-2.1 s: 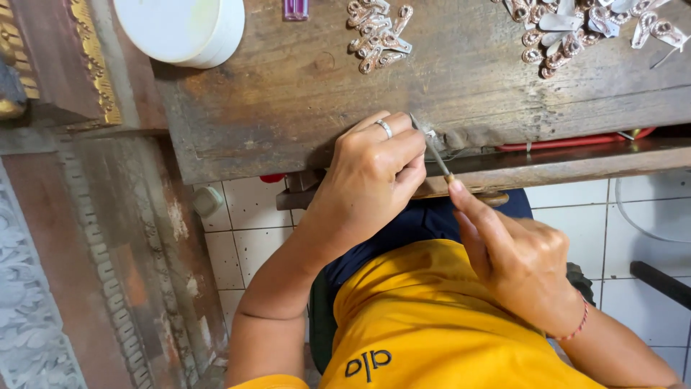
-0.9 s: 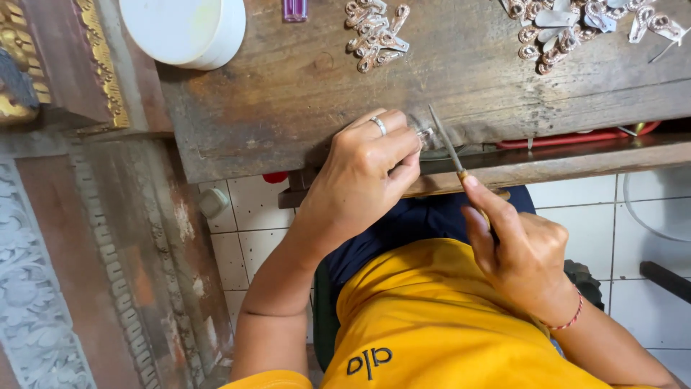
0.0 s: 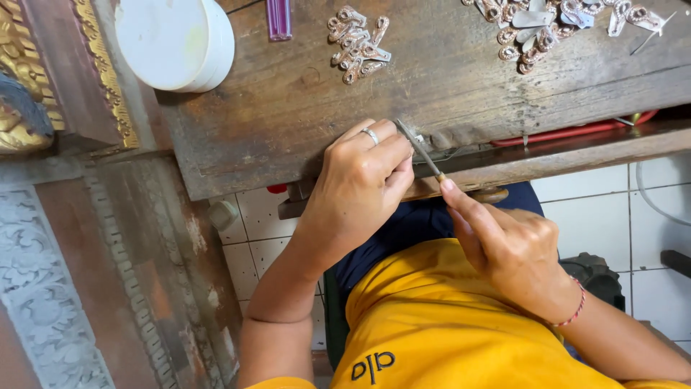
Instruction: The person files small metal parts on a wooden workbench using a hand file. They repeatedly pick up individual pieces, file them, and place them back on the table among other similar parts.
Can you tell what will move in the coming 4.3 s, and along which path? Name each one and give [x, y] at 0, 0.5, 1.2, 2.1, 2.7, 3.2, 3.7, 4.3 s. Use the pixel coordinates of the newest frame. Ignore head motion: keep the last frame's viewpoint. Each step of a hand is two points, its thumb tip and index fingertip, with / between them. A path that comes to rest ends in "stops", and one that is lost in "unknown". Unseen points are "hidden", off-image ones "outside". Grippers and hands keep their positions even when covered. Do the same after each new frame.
hand file with wooden handle: [441, 177] [442, 178] [452, 189] [464, 158] [451, 173] [484, 133] outside outside
small ornate metal piece: [417, 139] [419, 137] [420, 136] [416, 137] [414, 136] [417, 134] [371, 41] hidden
left hand: [397, 149]/[386, 174] [399, 145]/[392, 171] [413, 144]/[408, 159] [403, 144]/[400, 166] [399, 147]/[399, 169] [403, 144]/[399, 164] [367, 53]/[374, 14] [471, 17]/[464, 9]
right hand: [459, 207]/[447, 184] [460, 208]/[451, 185] [467, 216]/[461, 195] [477, 196]/[470, 168] [464, 210]/[458, 182] [501, 177]/[500, 138] [657, 24]/outside [653, 31]/outside

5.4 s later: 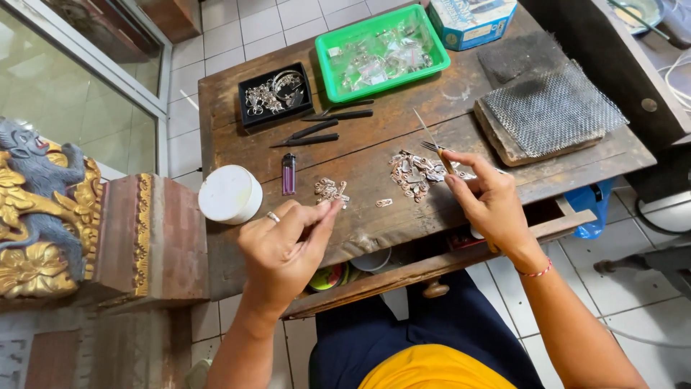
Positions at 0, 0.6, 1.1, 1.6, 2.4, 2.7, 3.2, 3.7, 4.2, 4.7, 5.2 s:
hand file with wooden handle: [442, 153] [455, 169] [499, 200] [558, 225] [431, 251] [406, 259] [394, 263] [400, 267] [404, 260] [379, 255] [379, 257]
small ornate metal piece: [384, 202] [384, 202] [384, 202] [384, 202] [365, 221] [367, 236] [362, 241] [360, 240] stops
right hand: [448, 179]/[443, 160] [457, 172]/[474, 193] [526, 223]/[504, 197] [564, 256]/[561, 222] [445, 275]/[439, 251] [420, 285]/[410, 261] [412, 284]/[398, 266] [417, 290]/[404, 270] [421, 289]/[407, 267] [397, 282]/[383, 260] [399, 284]/[382, 261]

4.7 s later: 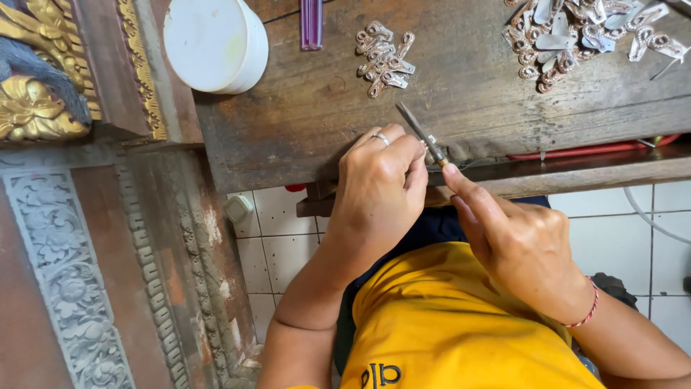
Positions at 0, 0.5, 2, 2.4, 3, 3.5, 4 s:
hand file with wooden handle: [444, 163] [444, 166] [461, 180] [452, 181] [455, 193] [457, 188] [459, 196]
left hand: [411, 153]/[408, 173] [410, 154]/[405, 172] [415, 149]/[406, 171] [416, 145]/[408, 169] [410, 146]/[403, 170] [419, 144]/[404, 171] [423, 142]/[416, 161]
right hand: [462, 203]/[449, 173] [465, 208]/[449, 176] [479, 217]/[466, 185] [474, 222]/[460, 189] [476, 229]/[460, 199] [475, 226]/[459, 195] [480, 232]/[465, 203]

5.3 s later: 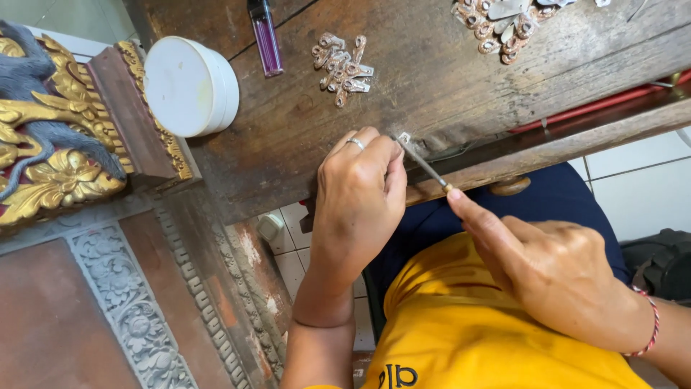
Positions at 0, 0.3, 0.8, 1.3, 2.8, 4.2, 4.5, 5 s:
hand file with wooden handle: [447, 188] [427, 155] [441, 187] [441, 189] outside [488, 133] [486, 139] [489, 140]
left hand: [390, 158]/[391, 170] [392, 155]/[390, 173] [388, 156]/[390, 173] [388, 159]/[392, 171] outside [463, 200]/[465, 192] [471, 204]/[474, 198] [482, 202]/[484, 192]
right hand: [480, 230]/[453, 198] [456, 197]/[434, 166] [484, 230]/[446, 193] [486, 234]/[444, 196] outside [478, 187]/[474, 172] [477, 187]/[477, 191] [487, 187]/[484, 196]

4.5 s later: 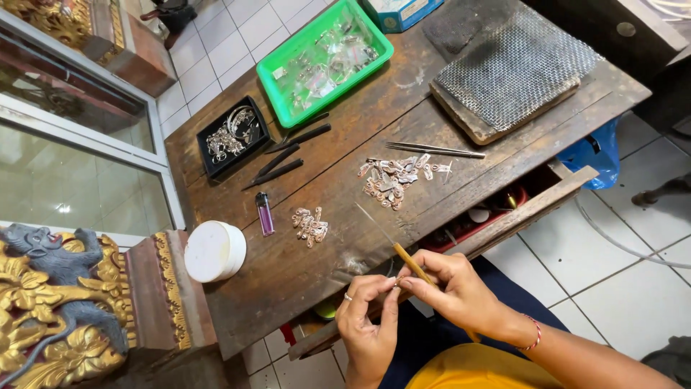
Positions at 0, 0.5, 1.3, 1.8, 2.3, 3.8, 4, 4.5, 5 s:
hand file with wooden handle: [399, 250] [403, 250] [395, 247] [400, 270] [390, 279] [386, 265] [403, 290] [380, 271] [387, 284]
small copper-toned metal piece: [396, 281] [405, 284] [396, 282] [353, 268] [348, 269] [352, 264] stops
left hand: [393, 288]/[394, 283] [404, 288]/[402, 280] [396, 286]/[395, 285] [353, 274]/[346, 267] [348, 275]/[342, 269] [347, 269]/[350, 281] stops
right hand: [402, 281]/[406, 286] [411, 281]/[414, 289] [402, 279]/[410, 289] [418, 296]/[409, 265] [414, 299]/[395, 282] [411, 292]/[391, 272] [427, 313]/[407, 291] [406, 293]/[385, 276] [419, 309]/[391, 288]

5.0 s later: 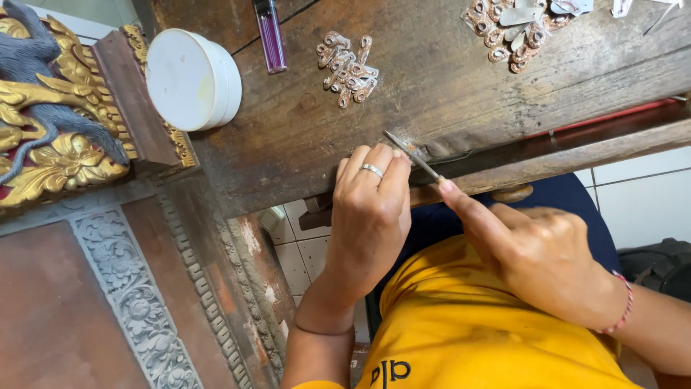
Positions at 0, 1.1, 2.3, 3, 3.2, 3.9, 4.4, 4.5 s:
hand file with wooden handle: [441, 180] [455, 202] [453, 204] [635, 1] outside outside outside [689, 9]
small copper-toned metal piece: [405, 150] [407, 152] [407, 153] [364, 100] [357, 93] hidden hidden hidden
left hand: [400, 158]/[401, 181] [400, 159]/[402, 179] [400, 162]/[403, 181] [363, 108]/[359, 109] [355, 97]/[331, 59] outside [389, 138]/[383, 150] [383, 145]/[381, 165]
right hand: [474, 220]/[446, 189] [497, 248]/[463, 212] [497, 252]/[459, 217] [625, 85]/[656, 14] [688, 22]/outside outside outside [683, 70]/[663, 114]

